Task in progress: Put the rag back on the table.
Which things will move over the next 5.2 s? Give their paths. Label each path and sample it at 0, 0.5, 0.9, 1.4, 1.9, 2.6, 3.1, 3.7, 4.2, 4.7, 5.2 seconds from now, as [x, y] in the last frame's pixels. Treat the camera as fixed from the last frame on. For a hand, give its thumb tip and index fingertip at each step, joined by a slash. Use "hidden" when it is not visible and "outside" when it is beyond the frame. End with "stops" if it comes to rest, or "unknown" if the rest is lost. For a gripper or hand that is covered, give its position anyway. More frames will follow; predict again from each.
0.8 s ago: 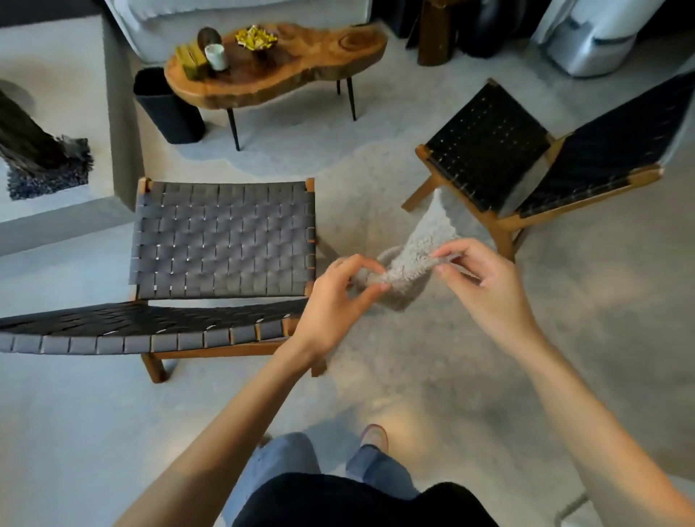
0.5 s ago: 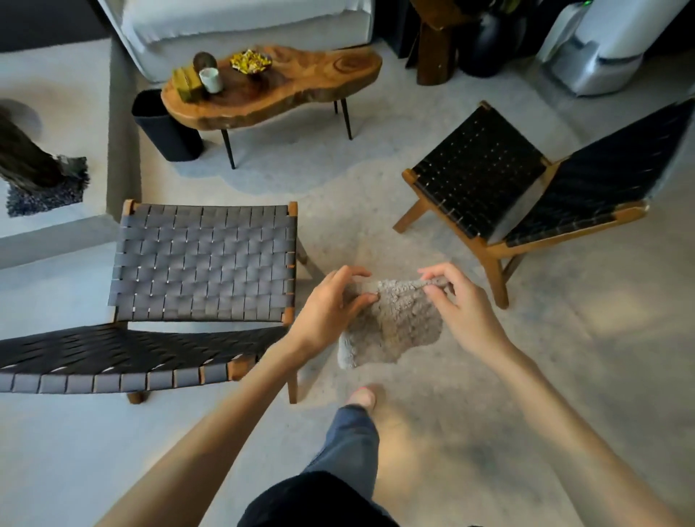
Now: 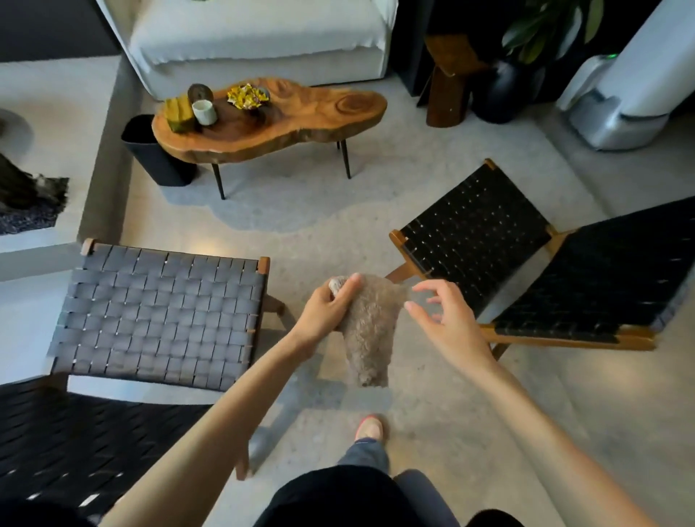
gray textured rag: [370, 326] [366, 196] [343, 105] [292, 79] [290, 72] [318, 37] [323, 72] [325, 106] [327, 113] [314, 102] [312, 101]
left hand: [360, 277]/[362, 296] [339, 160]/[333, 168] [336, 110]/[332, 102] [289, 56]/[288, 66] [280, 50]/[277, 55] [285, 35]/[286, 36] [298, 83]/[298, 83] [304, 98]/[302, 102] [306, 109]/[298, 113] [303, 109]/[302, 112] [303, 99]/[304, 94]
right hand: [404, 305]/[409, 287] [374, 182]/[375, 187] [342, 89]/[348, 103] [291, 80]/[300, 77] [313, 52]/[309, 57] [347, 31]/[342, 33] [350, 78]/[345, 80] [347, 99]/[345, 101] [347, 111]/[353, 113] [314, 91]/[316, 90] [318, 105]/[318, 96]

